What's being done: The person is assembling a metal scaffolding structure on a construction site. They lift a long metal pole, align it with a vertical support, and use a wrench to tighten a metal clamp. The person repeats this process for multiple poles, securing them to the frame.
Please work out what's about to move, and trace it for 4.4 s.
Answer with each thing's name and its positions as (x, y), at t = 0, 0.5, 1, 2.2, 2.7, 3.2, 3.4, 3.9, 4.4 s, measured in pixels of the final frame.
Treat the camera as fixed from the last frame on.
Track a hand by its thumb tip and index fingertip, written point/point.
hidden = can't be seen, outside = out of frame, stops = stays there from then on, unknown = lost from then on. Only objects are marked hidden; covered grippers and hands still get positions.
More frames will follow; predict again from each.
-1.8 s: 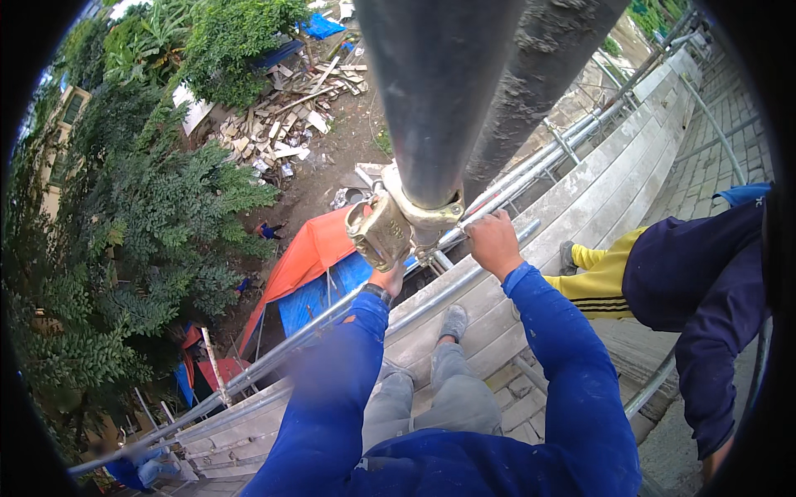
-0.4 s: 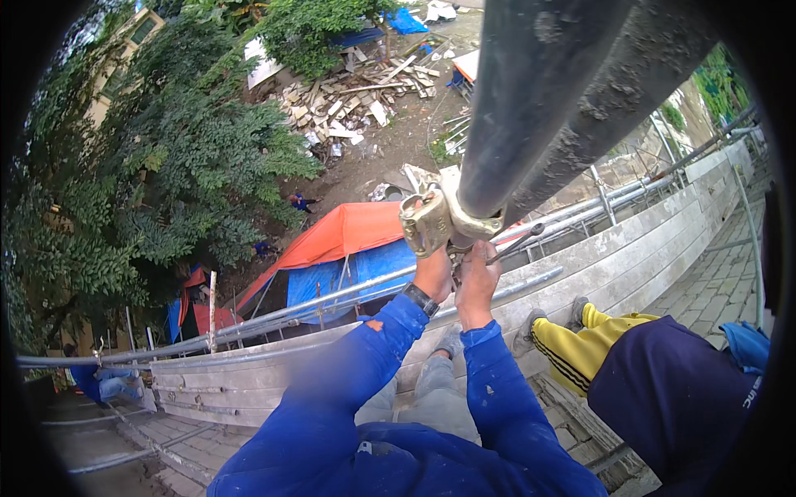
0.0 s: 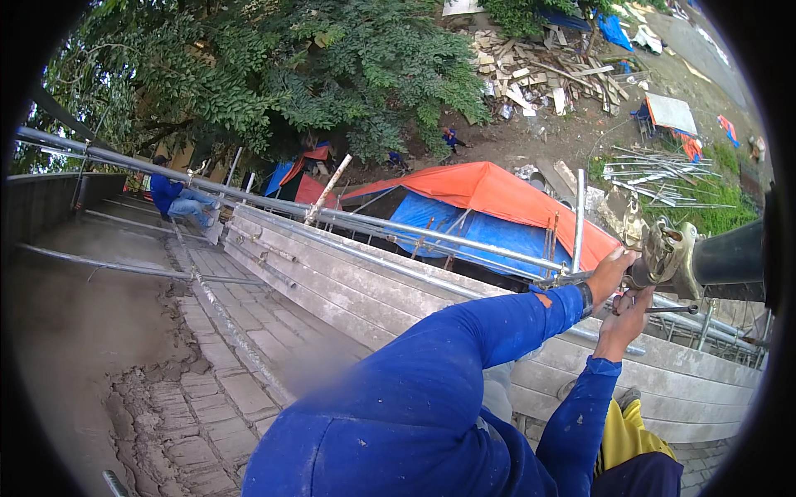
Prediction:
metal scaffold wrench: (659, 309) (660, 307) (667, 305) (666, 312) (645, 297) (671, 294) (666, 300) (626, 319) (593, 295)
left hand: (629, 250)/(636, 249) (632, 256)/(638, 251) (632, 243)/(640, 248) (647, 258)/(646, 261) (639, 245)/(644, 259) (634, 248)/(639, 241) (635, 248)/(639, 244) (631, 251)/(632, 250) (626, 261)/(635, 239)
right hand: (652, 288)/(643, 279) (647, 286)/(641, 280) (652, 284)/(640, 277) (656, 296)/(664, 287) (662, 285)/(650, 280) (663, 279)/(648, 270) (666, 283)/(649, 271) (627, 324)/(612, 305) (598, 295)/(578, 283)

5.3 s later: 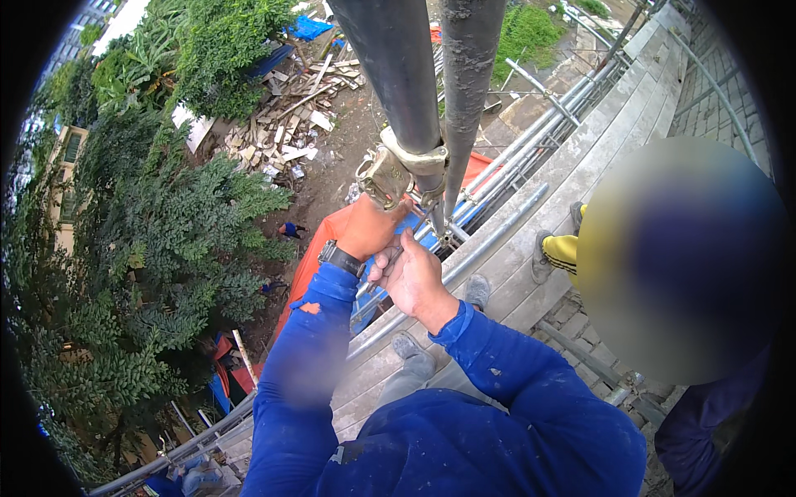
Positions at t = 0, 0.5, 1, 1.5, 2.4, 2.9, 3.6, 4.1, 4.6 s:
metal scaffold wrench: (388, 262) (430, 216) (434, 230) (396, 245) (432, 221) (416, 257) (432, 216) (420, 238) (392, 273)
right hand: (409, 227)/(384, 242) (422, 218)/(423, 218) (430, 242)/(423, 254) (402, 231)/(388, 247) (423, 230)/(425, 241) (421, 232)/(414, 254) (437, 218)/(441, 218) (410, 239)/(413, 248) (408, 242)/(397, 256)

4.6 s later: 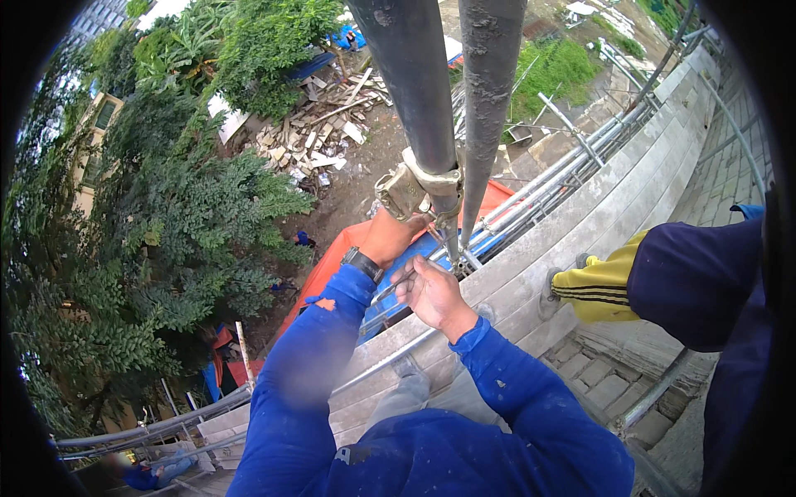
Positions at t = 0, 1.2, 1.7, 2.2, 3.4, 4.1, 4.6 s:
metal scaffold wrench: (400, 281) (431, 249) (406, 267) (418, 277) (412, 267) (469, 272) (476, 289)
left hand: (430, 216)/(425, 198) (432, 216)/(427, 197) (424, 218)/(424, 199) (429, 216)/(427, 197) (428, 215)/(429, 200) (441, 173)/(439, 167) (445, 172)/(446, 172)
right hand: (420, 254)/(408, 266) (422, 251)/(422, 258) (420, 248)/(409, 263) (421, 262)/(415, 273) (419, 253)/(411, 267) (464, 272)/(462, 280) (471, 286)/(474, 292)

